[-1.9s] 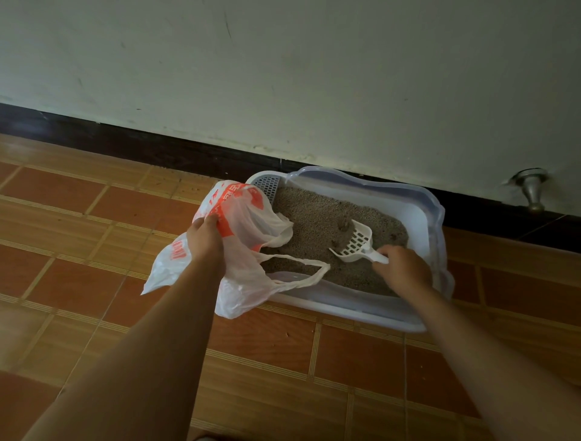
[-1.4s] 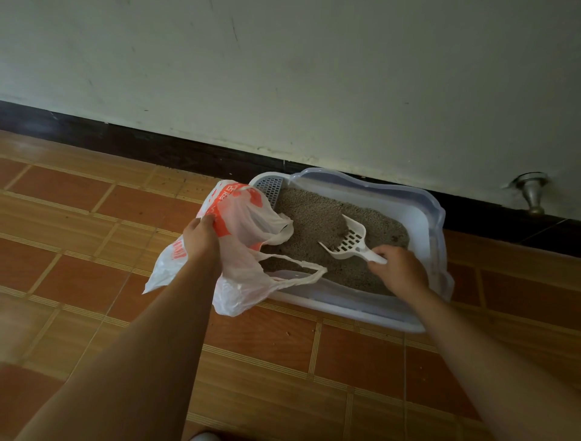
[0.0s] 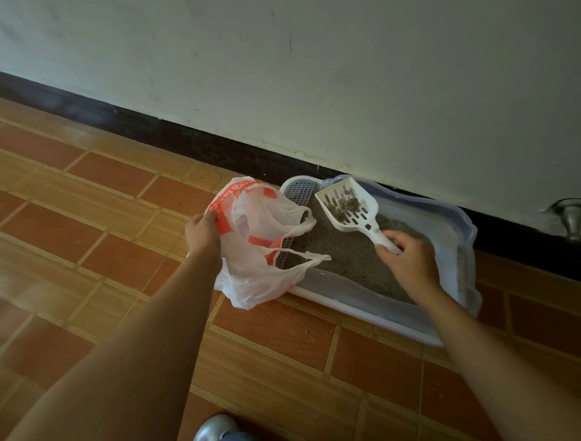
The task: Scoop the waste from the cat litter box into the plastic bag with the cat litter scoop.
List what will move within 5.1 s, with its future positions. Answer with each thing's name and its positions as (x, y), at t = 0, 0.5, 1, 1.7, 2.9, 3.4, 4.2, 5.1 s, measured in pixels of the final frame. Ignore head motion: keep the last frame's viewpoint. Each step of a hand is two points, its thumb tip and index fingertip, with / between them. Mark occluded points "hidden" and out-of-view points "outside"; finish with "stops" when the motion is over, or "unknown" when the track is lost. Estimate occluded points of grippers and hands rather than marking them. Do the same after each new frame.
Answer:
white plastic bag with red print: (252, 241) (252, 243) (251, 242) (243, 248) (241, 245) (242, 242) (241, 242) (267, 239)
white slotted litter scoop: (353, 208) (352, 225) (345, 226) (291, 206) (248, 218) (254, 217) (282, 190) (394, 254)
left hand: (214, 211)/(219, 212) (212, 210)/(221, 213) (212, 207)/(220, 209) (206, 207)/(215, 209) (199, 210)/(209, 212) (189, 210)/(197, 209) (197, 211)/(203, 212) (241, 200)/(239, 203)
right hand: (378, 245)/(376, 234) (374, 253)/(374, 246) (369, 256)/(369, 247) (334, 235)/(327, 219) (283, 229)/(275, 220) (298, 237)/(287, 226) (332, 220)/(326, 203) (430, 268)/(422, 260)

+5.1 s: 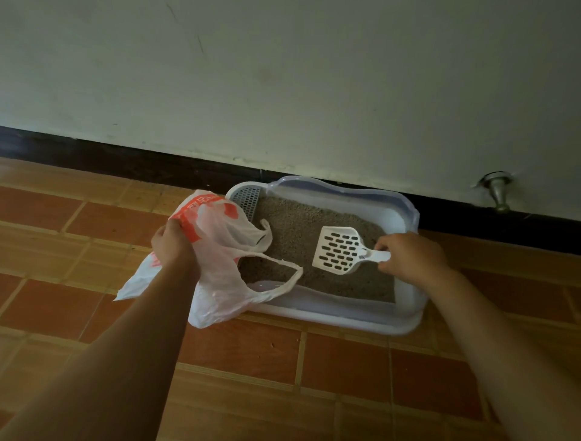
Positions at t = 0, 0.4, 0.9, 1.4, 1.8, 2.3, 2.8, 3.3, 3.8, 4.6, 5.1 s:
white plastic bag with red print: (213, 257) (216, 257) (205, 255) (200, 257) (200, 258) (201, 259) (205, 259) (206, 259) (211, 259) (219, 259) (215, 260)
white slotted litter scoop: (345, 251) (355, 282) (329, 283) (309, 280) (302, 279) (305, 274) (309, 253) (326, 241) (356, 252) (369, 258) (370, 249)
left hand: (175, 221)/(177, 223) (177, 220)/(182, 221) (146, 223)/(149, 227) (148, 229)/(159, 226) (153, 228)/(166, 226) (152, 228)/(159, 226) (157, 227)/(167, 226) (160, 225)/(167, 223) (169, 227)/(177, 228) (183, 220)/(189, 220) (176, 222)/(183, 222)
right hand: (380, 260)/(373, 252) (390, 282)/(384, 278) (358, 293)/(350, 286) (326, 292)/(322, 282) (319, 292)/(315, 283) (322, 288)/(316, 279) (336, 275)/(331, 264) (355, 265)/(352, 256) (383, 261)/(386, 254) (388, 269)/(389, 262) (381, 265)/(383, 262)

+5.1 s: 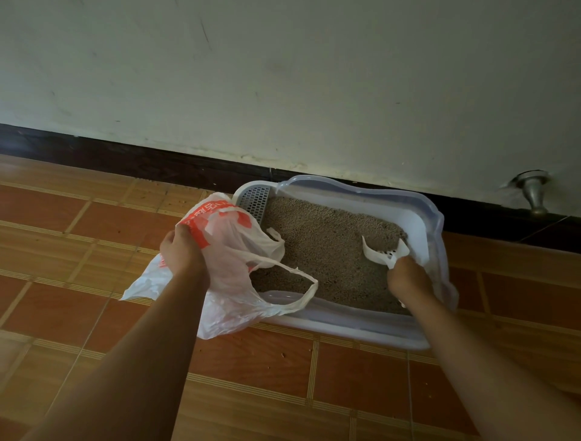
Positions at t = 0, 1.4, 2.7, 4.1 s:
white plastic bag with red print: (222, 266) (228, 264) (231, 264) (234, 263)
white slotted litter scoop: (387, 254) (392, 256) (385, 256) (390, 242)
left hand: (181, 226)/(188, 225) (192, 222)/(200, 220) (193, 221)/(200, 220) (199, 219)/(204, 218)
right hand: (399, 271)/(401, 268) (400, 276)/(409, 269) (393, 278)/(393, 277) (397, 271)/(410, 257)

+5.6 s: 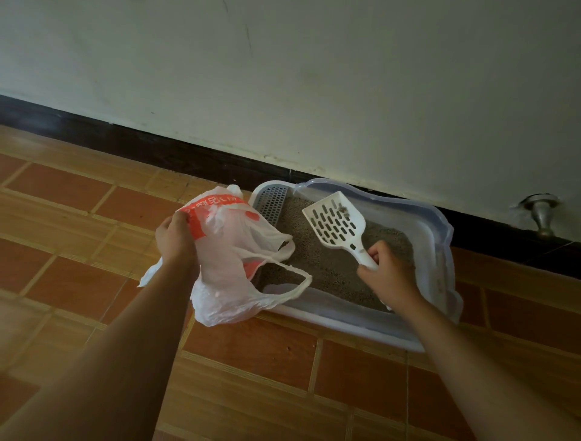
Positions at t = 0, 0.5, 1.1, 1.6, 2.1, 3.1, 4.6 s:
white plastic bag with red print: (229, 255) (215, 261) (214, 259) (208, 256) (207, 254) (251, 252) (282, 249)
white slotted litter scoop: (340, 225) (292, 210) (261, 254) (232, 224) (213, 224) (336, 187) (455, 301)
left hand: (184, 215)/(199, 214) (168, 220)/(177, 220) (177, 214)/(186, 214) (167, 218)/(178, 218) (150, 218)/(160, 218) (220, 201)/(221, 202) (295, 204)/(293, 202)
right hand: (357, 267)/(365, 261) (324, 252)/(328, 242) (312, 274)/(307, 263) (275, 237)/(276, 229) (256, 227)/(241, 205) (364, 232)/(368, 221) (446, 326)/(446, 328)

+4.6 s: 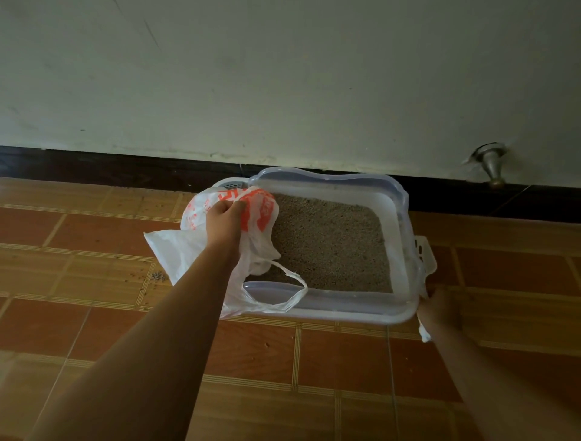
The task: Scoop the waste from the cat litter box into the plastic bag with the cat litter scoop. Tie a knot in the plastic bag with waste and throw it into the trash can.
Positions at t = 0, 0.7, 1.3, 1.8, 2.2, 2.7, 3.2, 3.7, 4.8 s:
white plastic bag with red print: (238, 247) (237, 249) (188, 248) (141, 266) (116, 274) (110, 252) (112, 229) (93, 219) (82, 228)
left hand: (241, 200)/(241, 198) (238, 198)/(237, 196) (153, 197)/(162, 205) (76, 229)/(89, 231) (39, 244)/(59, 247) (86, 234)/(89, 222) (117, 235)/(133, 244) (24, 223)/(45, 222) outside
right hand: (420, 292)/(421, 294) (444, 242)/(446, 229) (284, 228)/(281, 205) (195, 250)/(204, 256) (174, 244)/(174, 267) (141, 187)/(136, 197) (92, 141)/(92, 148) (146, 95)/(133, 101) (144, 169)/(139, 178)

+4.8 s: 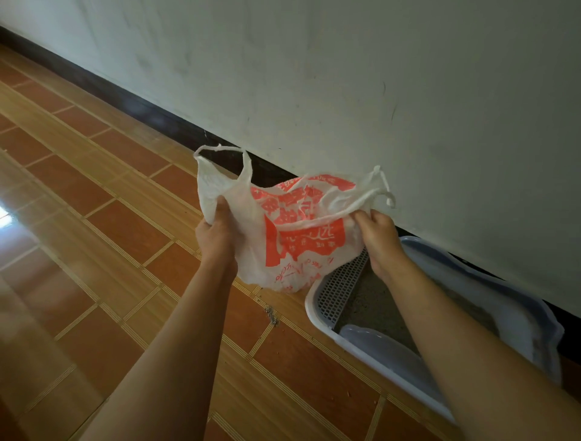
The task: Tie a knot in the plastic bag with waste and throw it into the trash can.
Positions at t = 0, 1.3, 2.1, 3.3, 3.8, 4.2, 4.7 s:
white plastic bag with red print: (290, 229) (311, 239) (311, 247) (314, 254) (305, 264) (299, 257) (300, 267)
left hand: (221, 194)/(231, 208) (259, 199)/(263, 202) (278, 202)/(284, 204) (294, 209)/(294, 204) (317, 216)/(319, 220) (298, 190)/(311, 214) (309, 202)/(320, 222)
right hand: (349, 206)/(340, 210) (369, 208)/(359, 215) (346, 216)/(339, 208) (341, 191)/(333, 201) (314, 214)/(313, 212) (299, 215)/(300, 218) (316, 192)/(314, 196)

